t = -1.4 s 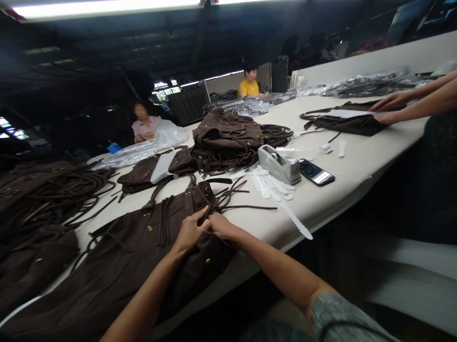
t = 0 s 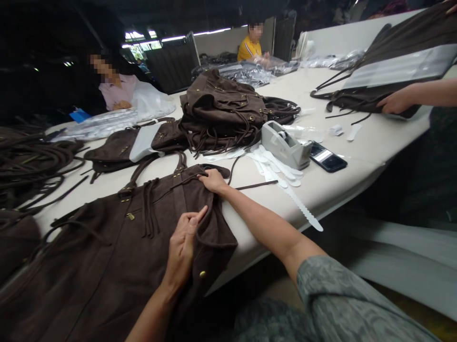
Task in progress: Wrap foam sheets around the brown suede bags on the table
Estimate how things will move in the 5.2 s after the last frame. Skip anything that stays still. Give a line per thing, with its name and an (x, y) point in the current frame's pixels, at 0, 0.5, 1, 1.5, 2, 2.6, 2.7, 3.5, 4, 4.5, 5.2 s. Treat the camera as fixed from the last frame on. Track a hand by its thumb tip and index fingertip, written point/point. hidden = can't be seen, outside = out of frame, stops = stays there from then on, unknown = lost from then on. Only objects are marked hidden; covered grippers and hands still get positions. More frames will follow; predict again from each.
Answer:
brown suede handbag: (129, 256) (112, 276) (110, 286) (77, 327) (86, 331) outside (75, 341) (102, 302) (128, 282) (131, 272) (128, 286)
left hand: (197, 219)/(207, 208) (219, 253)/(233, 219) (246, 275)/(235, 227) (231, 280)/(227, 239) (35, 322)/(36, 291) outside outside outside/(30, 335) outside outside outside
right hand: (196, 176)/(198, 181) (197, 174)/(200, 175) (199, 176)/(193, 167) (166, 182)/(167, 162) (189, 182)/(189, 170) (68, 238)/(30, 254) (74, 238)/(54, 248) (67, 234)/(80, 233) (66, 236)/(81, 226) (82, 232)/(88, 226) (59, 231)/(59, 223)

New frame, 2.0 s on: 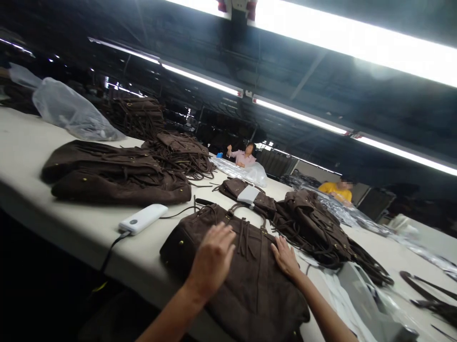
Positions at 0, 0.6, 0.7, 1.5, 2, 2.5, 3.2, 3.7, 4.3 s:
brown suede handbag: (239, 276) (230, 276) (228, 274) (226, 267) (228, 271) (227, 266) (225, 273) (228, 266) (232, 262)
left hand: (232, 248)/(237, 236) (188, 239)/(189, 232) (186, 238)/(187, 231) (183, 235)/(182, 243) (170, 240)/(168, 241) (169, 240)/(168, 243) (168, 241)/(168, 237) (176, 237)/(179, 232) (218, 252)/(213, 250)
right hand: (273, 245)/(275, 237) (219, 217)/(206, 209) (214, 217)/(205, 213) (211, 212)/(210, 215) (202, 210)/(207, 211) (205, 214)/(207, 213) (209, 207)/(211, 204) (198, 216)/(197, 219) (252, 289)/(256, 285)

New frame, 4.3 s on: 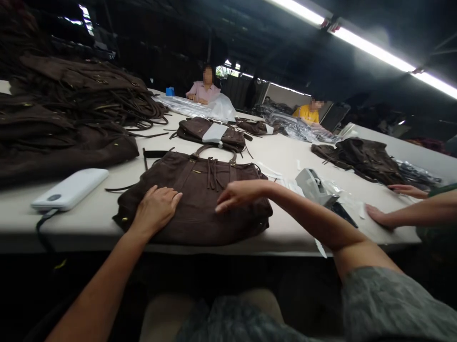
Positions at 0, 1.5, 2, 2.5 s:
brown suede handbag: (200, 199) (205, 191) (205, 193) (212, 186)
left hand: (182, 196)/(179, 195) (161, 206)/(179, 200) unknown
right hand: (217, 215)/(223, 210) (254, 209)/(244, 202) (246, 234)/(243, 210) (248, 238)/(245, 211)

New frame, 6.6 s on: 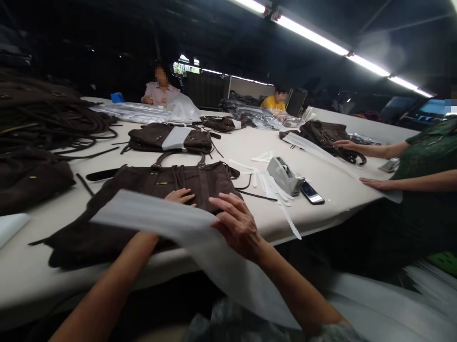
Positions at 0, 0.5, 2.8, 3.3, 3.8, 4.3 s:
brown suede handbag: (154, 204) (154, 204) (181, 217) (178, 217) (177, 223) (183, 222)
white foam strip: (193, 233) (215, 215) hidden (220, 304) (187, 216) (196, 220)
left hand: (190, 206)/(192, 199) (193, 231)/(196, 215) (187, 234)/(209, 209) (191, 237)/(202, 223) (180, 236)/(185, 244) (177, 221)/(177, 220)
right hand: (213, 225)/(214, 227) (231, 212)/(238, 221) unknown

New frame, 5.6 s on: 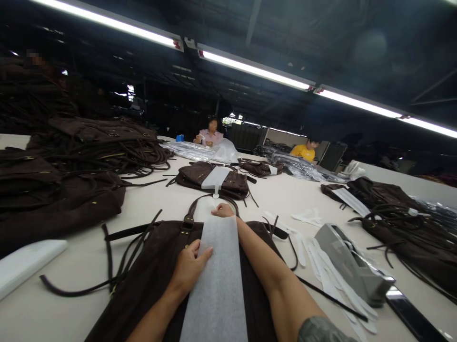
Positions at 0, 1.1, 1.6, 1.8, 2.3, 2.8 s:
white foam strip: (218, 276) (217, 298) (216, 308) (215, 308) (211, 313) (210, 311)
left hand: (216, 246)/(212, 251) (217, 249)/(213, 251) (210, 240)/(206, 249) (212, 236)/(207, 245) (217, 237)/(211, 242) (216, 239)/(211, 239)

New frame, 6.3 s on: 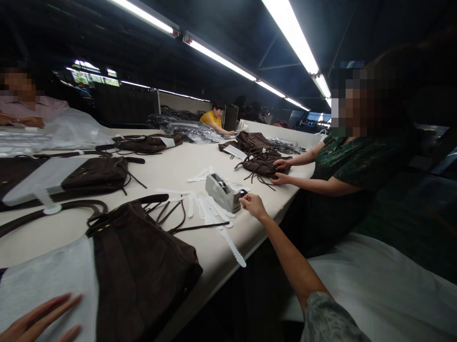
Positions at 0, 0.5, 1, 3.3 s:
piece of clear tape: (239, 199) (194, 270) outside hidden
right hand: (240, 199)/(242, 204) (191, 258)/(195, 260) outside (233, 193)/(237, 195)

